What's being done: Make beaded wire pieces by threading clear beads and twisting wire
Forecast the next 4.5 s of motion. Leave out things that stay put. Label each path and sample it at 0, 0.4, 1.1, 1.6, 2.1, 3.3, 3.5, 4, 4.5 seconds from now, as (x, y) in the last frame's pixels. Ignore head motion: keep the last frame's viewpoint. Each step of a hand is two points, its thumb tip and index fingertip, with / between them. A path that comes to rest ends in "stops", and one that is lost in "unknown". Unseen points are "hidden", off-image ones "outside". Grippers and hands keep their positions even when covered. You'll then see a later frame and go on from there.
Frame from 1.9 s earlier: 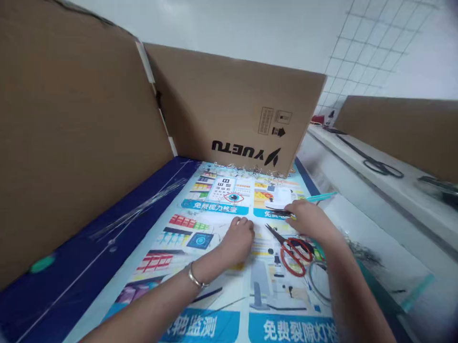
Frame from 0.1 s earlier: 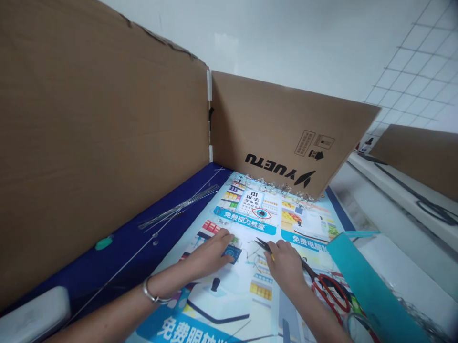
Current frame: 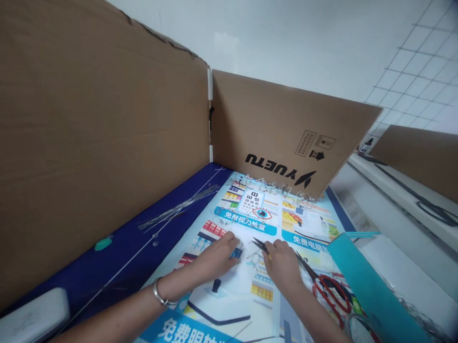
wire piece with clear beads: (240, 245) (244, 246) (229, 229) (232, 236) (243, 243) (250, 234) stops
left hand: (237, 259)/(243, 245) (237, 251)/(244, 247) (226, 227)/(228, 225) (225, 225)/(226, 223) (240, 240)/(242, 242) (250, 231)/(250, 237) (250, 231)/(249, 236) (250, 234)/(250, 238) (252, 235)/(251, 240)
right hand: (266, 252)/(267, 246) (265, 251)/(264, 245) (270, 250)/(272, 244) (273, 250)/(277, 251) (276, 268)/(272, 260) (281, 255)/(274, 252) (272, 249)/(271, 244) (269, 251)/(266, 247) (268, 252)/(267, 251)

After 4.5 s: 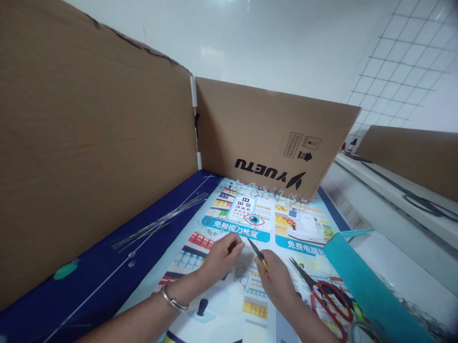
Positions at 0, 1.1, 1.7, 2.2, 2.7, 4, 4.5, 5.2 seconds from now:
yellow-handled pliers: (260, 255) (275, 244) (275, 245) (276, 244) (278, 246) (275, 244) (271, 247) (270, 249)
wire piece with clear beads: (245, 245) (247, 214) (248, 220) (251, 227) (260, 228) (253, 257) (253, 258) (254, 261)
left hand: (241, 244)/(241, 249) (242, 216)/(244, 219) (247, 223)/(247, 219) (250, 228)/(251, 225) (257, 225)/(256, 222) (252, 237)/(250, 243) (254, 241)/(251, 246) (254, 244)/(256, 252)
right hand: (261, 260)/(260, 260) (273, 248)/(273, 254) (273, 249)/(273, 254) (275, 249)/(276, 254) (277, 248)/(277, 250) (277, 250)/(276, 243) (276, 252)/(273, 247) (275, 254)/(272, 249)

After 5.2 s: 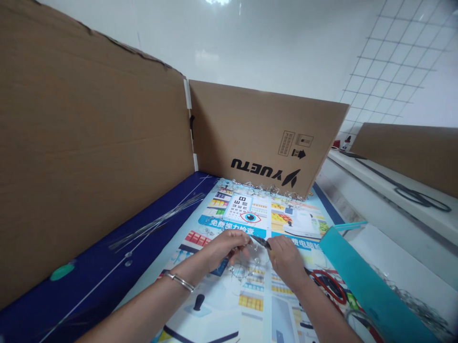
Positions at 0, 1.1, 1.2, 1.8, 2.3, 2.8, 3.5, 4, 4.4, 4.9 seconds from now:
left hand: (249, 239)/(251, 246) (249, 241)/(248, 248) (248, 242)/(248, 248) (248, 239)/(246, 246) (248, 239)/(246, 246) (246, 234)/(244, 240) (241, 226)/(241, 232) stops

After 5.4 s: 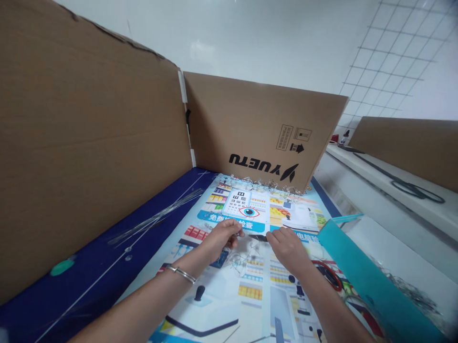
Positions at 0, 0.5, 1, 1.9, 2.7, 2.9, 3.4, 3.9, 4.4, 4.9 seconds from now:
left hand: (242, 225)/(241, 231) (242, 226)/(242, 231) (243, 227)/(242, 233) (248, 232)/(250, 234) (249, 241)/(248, 238) (247, 240)/(246, 237) (244, 231)/(241, 230) (245, 230)/(243, 230) stops

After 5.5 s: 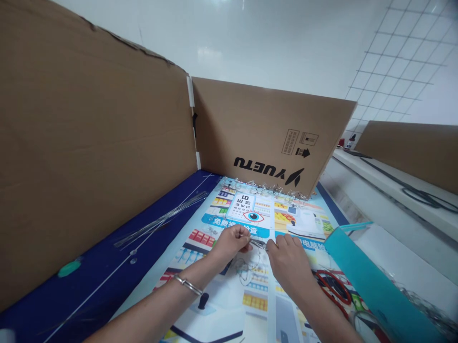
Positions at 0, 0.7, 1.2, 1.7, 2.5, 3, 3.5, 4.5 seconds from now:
yellow-handled pliers: (263, 245) (263, 246) (268, 247) (272, 248) (276, 251) (288, 257) (268, 249) (267, 253)
left hand: (254, 237)/(249, 239) (253, 239)/(249, 239) (250, 239)/(249, 240) (247, 240)/(250, 241) (247, 243)/(251, 243) (248, 245)/(252, 245) (249, 243)/(252, 242) (247, 248)/(250, 247)
right hand: (271, 250)/(271, 249) (271, 253)/(272, 253) (275, 251)/(276, 250) (279, 252)/(281, 252) (281, 256)/(283, 256) (290, 264)/(286, 259) (272, 253)/(272, 248) (271, 257)/(272, 254)

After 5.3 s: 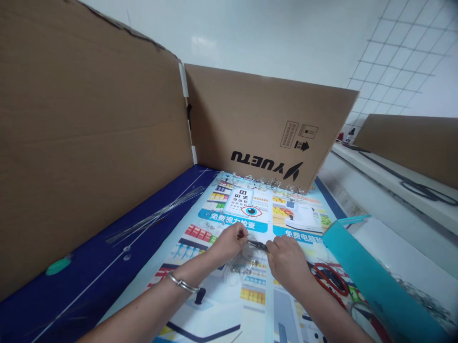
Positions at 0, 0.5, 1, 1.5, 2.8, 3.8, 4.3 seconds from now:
yellow-handled pliers: (262, 247) (262, 246) (272, 240) (266, 242) stops
wire piece with clear beads: (245, 254) (245, 255) (247, 249) (248, 247) (253, 247) stops
right hand: (271, 251)/(269, 250) (270, 250)/(270, 251) (274, 243)/(275, 241) (270, 248)/(271, 244) (273, 247)/(272, 240) (273, 248)/(272, 246) (274, 248)/(276, 246)

